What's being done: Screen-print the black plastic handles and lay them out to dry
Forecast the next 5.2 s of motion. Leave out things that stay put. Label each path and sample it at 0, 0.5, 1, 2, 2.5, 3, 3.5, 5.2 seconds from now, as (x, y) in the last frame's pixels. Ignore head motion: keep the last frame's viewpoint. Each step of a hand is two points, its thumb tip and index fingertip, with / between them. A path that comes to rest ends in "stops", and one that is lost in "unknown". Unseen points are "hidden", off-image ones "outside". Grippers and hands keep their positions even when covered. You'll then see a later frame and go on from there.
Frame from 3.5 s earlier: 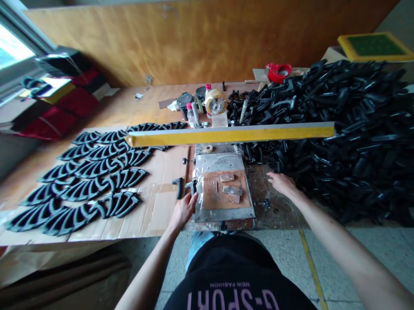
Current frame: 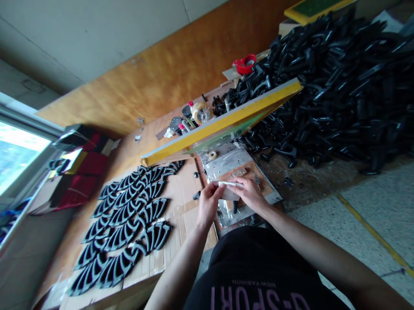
white wiping tissue: (226, 189) (226, 163) (227, 158) (226, 157) (226, 157) (226, 160) (226, 158) (245, 190)
left hand: (223, 185)/(225, 187) (220, 154)/(222, 158) (219, 148)/(220, 153) (218, 148)/(218, 154) (218, 147)/(221, 153) (218, 150)/(218, 152) (217, 147)/(217, 151) (195, 137)/(188, 135)
right hand: (227, 185)/(225, 186) (224, 156)/(224, 157) (224, 150)/(222, 150) (222, 150)/(221, 150) (223, 151)/(222, 151) (224, 153)/(222, 154) (222, 150)/(221, 151) (249, 182)/(248, 184)

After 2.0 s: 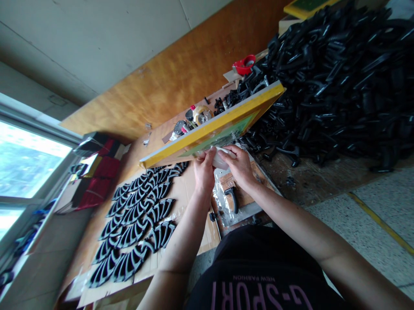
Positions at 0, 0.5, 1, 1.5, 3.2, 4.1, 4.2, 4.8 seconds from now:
white wiping tissue: (221, 158) (222, 158) (222, 161) (221, 159) (251, 194) (241, 187) (241, 190) (242, 190)
clear solvent bottle with red cap: hidden hidden hidden hidden (186, 136) (192, 199) (205, 204) (221, 205)
left hand: (215, 149)/(215, 155) (215, 149)/(218, 154) (215, 152)/(215, 153) (213, 148)/(215, 153) (198, 139)/(191, 138) (203, 214)/(197, 204) (212, 220)/(208, 206) (216, 213)/(217, 204)
right hand: (218, 152)/(218, 152) (219, 152)/(219, 152) (220, 154)/(219, 155) (218, 152)/(218, 153) (248, 182)/(249, 184) (242, 182)/(240, 178) (240, 186)/(238, 182) (244, 188)/(242, 184)

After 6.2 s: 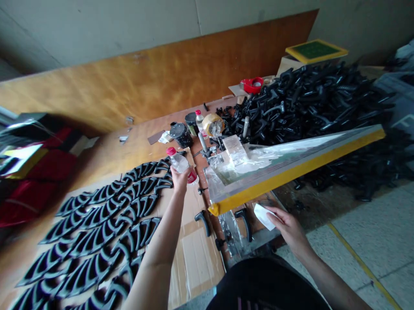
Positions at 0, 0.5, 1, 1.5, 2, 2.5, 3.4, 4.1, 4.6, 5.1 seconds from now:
white wiping tissue: (265, 216) (264, 218) (247, 205) (239, 213) (238, 220) (247, 227) (197, 183) (201, 166) hidden hidden
clear solvent bottle with red cap: (182, 165) (189, 160) (198, 154) stops
black plastic handle: (246, 222) (246, 222) (246, 222) (240, 225) (238, 231) (238, 225) (233, 231) (242, 215) (284, 200) hidden
right hand: (267, 214)/(263, 209) (262, 218)/(256, 212) (254, 210)/(244, 205) (246, 215)/(233, 215) (251, 228)/(236, 224) (257, 231)/(244, 231) (238, 223)/(228, 222) (241, 233)/(233, 234) (287, 203)/(276, 196) (313, 162)/(303, 164)

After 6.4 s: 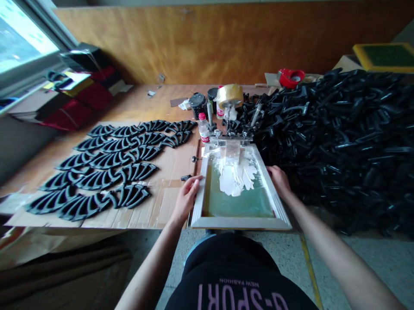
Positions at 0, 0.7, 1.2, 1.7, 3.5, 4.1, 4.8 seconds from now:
yellow-edged screen printing frame: (238, 185) (231, 184) (233, 184) (258, 135) (234, 185) (231, 184) (247, 158)
ink-covered squeegee: (232, 153) (236, 195) (231, 170) (233, 122) (233, 122) (231, 185) (231, 126)
left hand: (198, 181)/(202, 177) (206, 190)/(204, 183) (205, 188)/(202, 180) (186, 138)/(199, 140) (203, 187)/(201, 178) (207, 191)/(203, 181) (182, 145)/(197, 147)
right hand: (262, 167)/(260, 160) (238, 193)/(236, 196) (231, 177)/(227, 169) (249, 173)/(252, 173) (258, 166)/(255, 158) (238, 188)/(236, 191) (256, 158)/(257, 160)

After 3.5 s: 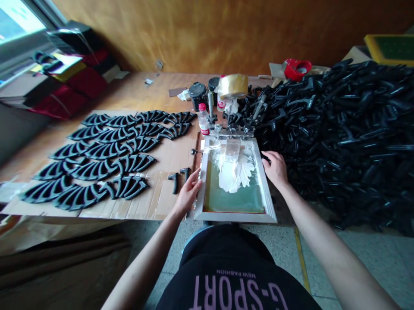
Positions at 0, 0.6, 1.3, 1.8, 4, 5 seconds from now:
yellow-edged screen printing frame: (234, 179) (231, 177) (251, 150) (257, 129) stops
ink-covered squeegee: (232, 151) (234, 179) (234, 116) stops
black plastic handle: hidden hidden (234, 179) (232, 178) (166, 183) (169, 182)
black plastic handle: hidden hidden hidden hidden (287, 172) (229, 179)
left hand: (202, 180)/(200, 171) (206, 184)/(202, 175) (181, 136)/(197, 138) (233, 196)/(236, 196) (177, 184)/(169, 188) (177, 159)/(178, 164)
right hand: (258, 161)/(256, 152) (238, 182)/(236, 185) (257, 153)/(258, 155) (234, 180)/(235, 177) (283, 170)/(283, 167) (232, 180)/(227, 175)

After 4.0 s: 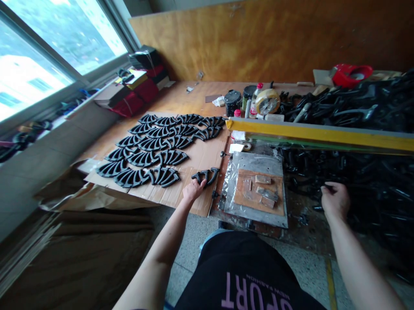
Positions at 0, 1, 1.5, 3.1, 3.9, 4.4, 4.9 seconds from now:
yellow-edged screen printing frame: (314, 138) (314, 138) (282, 186) (313, 133) (313, 137) (313, 137) (272, 184)
black plastic handle: (197, 178) (209, 177) stops
black plastic handle: (329, 189) (258, 185) hidden (263, 186) (190, 182) (194, 180) (201, 179)
black plastic handle: hidden hidden hidden hidden (319, 191) (263, 185) hidden
left hand: (205, 182)/(197, 184) (211, 158)/(210, 163) (232, 170)/(235, 168) (228, 132)/(239, 134) (198, 180)/(198, 187) (221, 144)/(225, 147) (230, 175)/(233, 173)
right hand: (322, 187)/(323, 184) (261, 187)/(255, 181) unknown

